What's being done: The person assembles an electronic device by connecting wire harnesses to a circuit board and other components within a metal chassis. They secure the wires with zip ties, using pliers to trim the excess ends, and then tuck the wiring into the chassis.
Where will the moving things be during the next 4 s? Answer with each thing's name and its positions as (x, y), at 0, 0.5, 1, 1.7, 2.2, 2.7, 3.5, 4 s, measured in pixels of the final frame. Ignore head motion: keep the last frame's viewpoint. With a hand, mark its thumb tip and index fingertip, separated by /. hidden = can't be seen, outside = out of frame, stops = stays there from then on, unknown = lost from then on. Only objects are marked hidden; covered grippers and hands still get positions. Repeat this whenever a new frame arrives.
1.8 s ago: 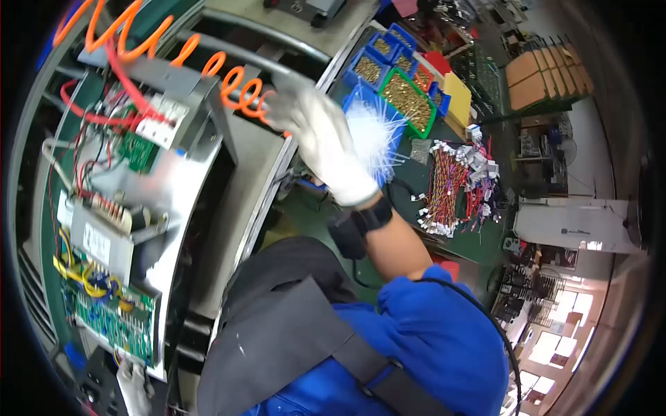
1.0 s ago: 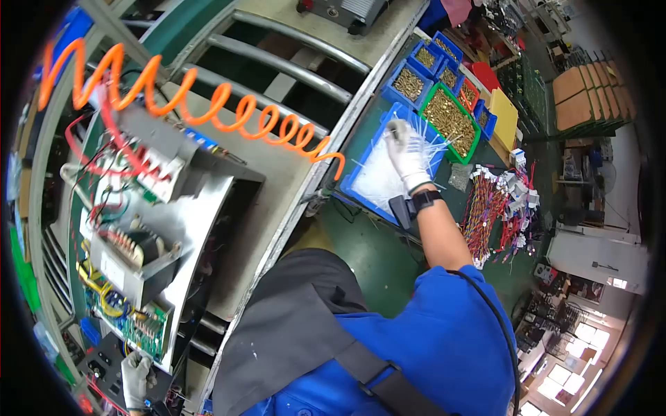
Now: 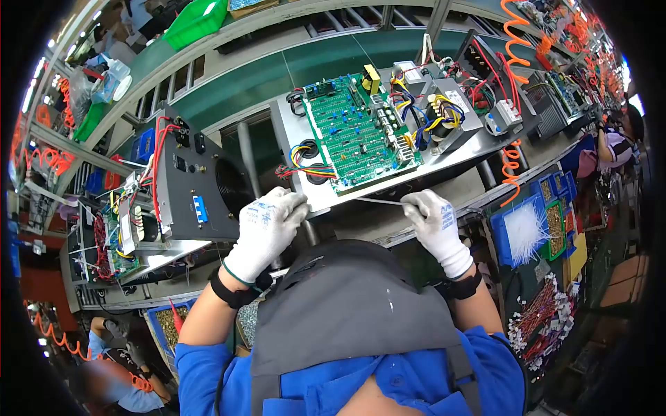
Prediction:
white zip tie: (383, 202) (351, 198) (327, 187) hidden hidden hidden hidden hidden
left hand: (302, 209)/(302, 197) (323, 192)/(321, 185) (286, 189)/(280, 175) (291, 177)/(298, 188) (305, 182)/(309, 186) (296, 191)/(296, 185) (304, 195)/(307, 187) (304, 197)/(302, 189)
right hand: (406, 206)/(407, 203) (368, 204)/(366, 196) (331, 207)/(334, 203) (321, 200)/(329, 200) (316, 197)/(322, 198) (316, 197)/(320, 196) (317, 195)/(324, 188) (320, 196)/(325, 195)

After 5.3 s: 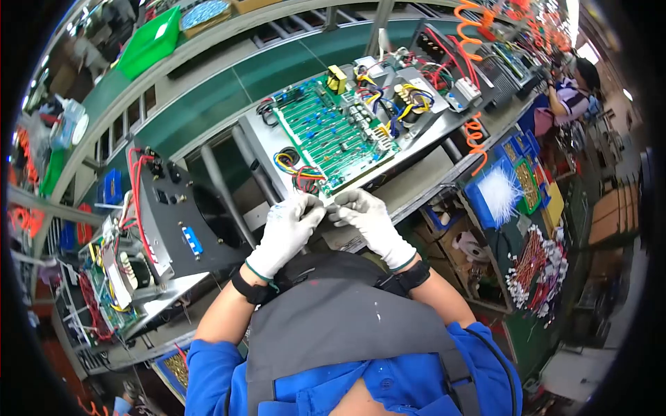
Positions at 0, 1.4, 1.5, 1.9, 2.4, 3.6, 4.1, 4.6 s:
white zip tie: (327, 205) hidden hidden (322, 226) stops
left hand: (319, 213)/(319, 209) (311, 203)/(305, 197) (311, 204)/(304, 198) (306, 202)/(303, 195) (303, 203)/(301, 199) (316, 212)/(307, 212) (269, 97)/(266, 102) (271, 98)/(267, 104)
right hand: (339, 209)/(337, 202) (320, 235)/(321, 231) (313, 237)/(315, 234) (322, 189)/(308, 182) (325, 198)/(308, 182) (363, 191)/(343, 179) (476, 69)/(472, 61) (475, 68)/(473, 61)

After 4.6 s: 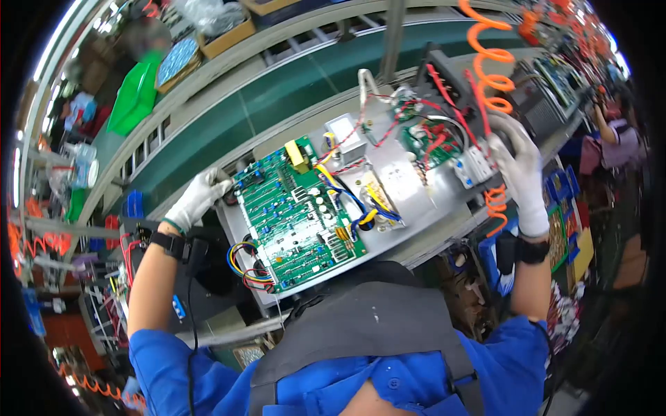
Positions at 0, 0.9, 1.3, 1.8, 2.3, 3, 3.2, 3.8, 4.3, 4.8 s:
left hand: (231, 182)/(229, 187) (385, 57)/(376, 53) (409, 92)/(388, 93) (410, 97)/(394, 93) (395, 91)/(389, 85) (409, 94)/(397, 89) (396, 94)/(386, 88) (235, 138)/(230, 91) (218, 258)/(206, 238) (225, 241)/(223, 223)
right hand: (494, 139)/(493, 123) (493, 150)/(498, 123) (490, 149)/(494, 119) (493, 155)/(497, 125) (492, 150)/(498, 122) (488, 144)/(492, 120) (487, 145)/(493, 121) (391, 105)/(394, 99) (414, 101)/(421, 91) (413, 109)/(419, 101)

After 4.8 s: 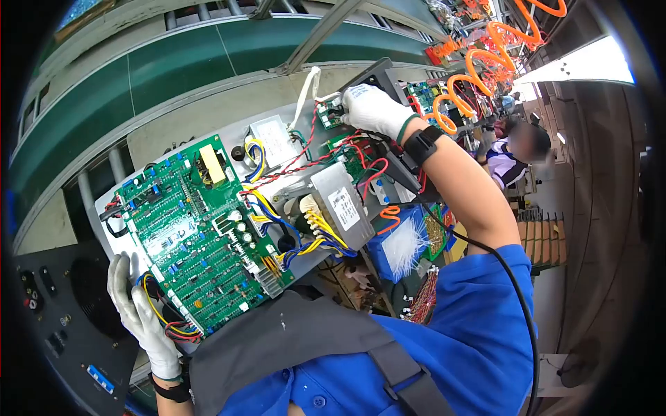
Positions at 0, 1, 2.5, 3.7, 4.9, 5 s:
thin red and black twisted wire: (302, 167) (302, 158) (310, 148) (296, 157) (283, 159) (288, 154)
left hand: (132, 290)/(119, 261) (127, 291)/(125, 265) (346, 129)/(340, 135) (326, 136)/(328, 131) (299, 137)/(299, 136) (319, 136)/(313, 132)
right hand: (345, 119)/(350, 111) (364, 143)/(356, 136) (430, 181)/(434, 155) (428, 177)/(430, 159) (439, 176)/(437, 165) (438, 175)/(433, 164)

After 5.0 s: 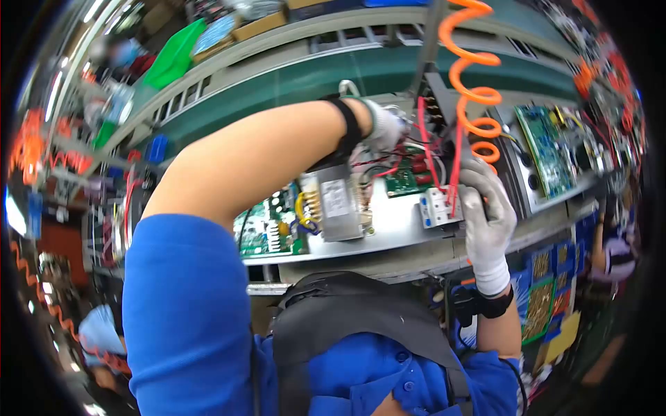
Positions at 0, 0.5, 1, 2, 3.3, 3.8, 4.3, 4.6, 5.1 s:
thin red and black twisted wire: (366, 161) (309, 174) (309, 174) (309, 174) (309, 174) (309, 174) (309, 174) (304, 173) (296, 171)
left hand: (375, 143)/(378, 141) (239, 206)/(246, 195) (265, 209)/(273, 193) (278, 197)/(275, 182) (271, 220)/(282, 199) (286, 218)/(290, 198) (220, 206)/(224, 187) (204, 227)/(204, 209) (210, 233)/(211, 214)
right hand: (468, 192)/(465, 177) (465, 195)/(467, 179) (291, 267)/(301, 237) (301, 252)/(301, 232) (294, 254)/(301, 231) (291, 257)/(296, 258) (312, 289)/(309, 261) (261, 208)/(270, 199) (287, 196)/(302, 191)

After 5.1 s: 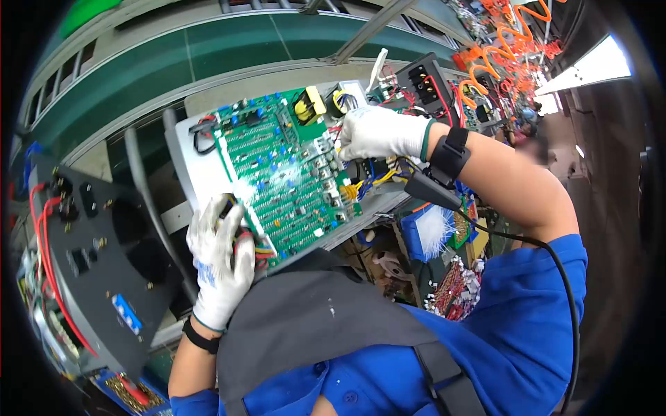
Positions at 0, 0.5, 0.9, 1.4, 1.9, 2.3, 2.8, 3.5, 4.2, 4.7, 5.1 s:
thin red and black twisted wire: (337, 130) (334, 131) (334, 129) (365, 127) hidden hidden hidden hidden hidden hidden hidden
twisted multicolored wire harness with white connectors: hidden hidden hidden hidden hidden hidden hidden (472, 303) (438, 316) (380, 342) (373, 288)
left hand: (243, 242)/(240, 209) (249, 242)/(241, 205) (243, 237)/(241, 204) (241, 244)/(244, 209) (360, 268)/(356, 230) (470, 231)/(477, 207) (468, 255)/(478, 241) (449, 321)/(447, 313) (432, 329)/(424, 322) (370, 348)/(368, 344) (367, 313)/(357, 306)
right hand: (345, 157)/(353, 150) (343, 157)/(347, 151) (339, 125)/(340, 119) (383, 102)/(367, 82) (421, 345)/(422, 347) (425, 309)/(423, 310) (441, 294)/(440, 300) (474, 303)/(471, 303) (446, 316)/(439, 318) (390, 344)/(387, 341) (391, 285)/(380, 262)

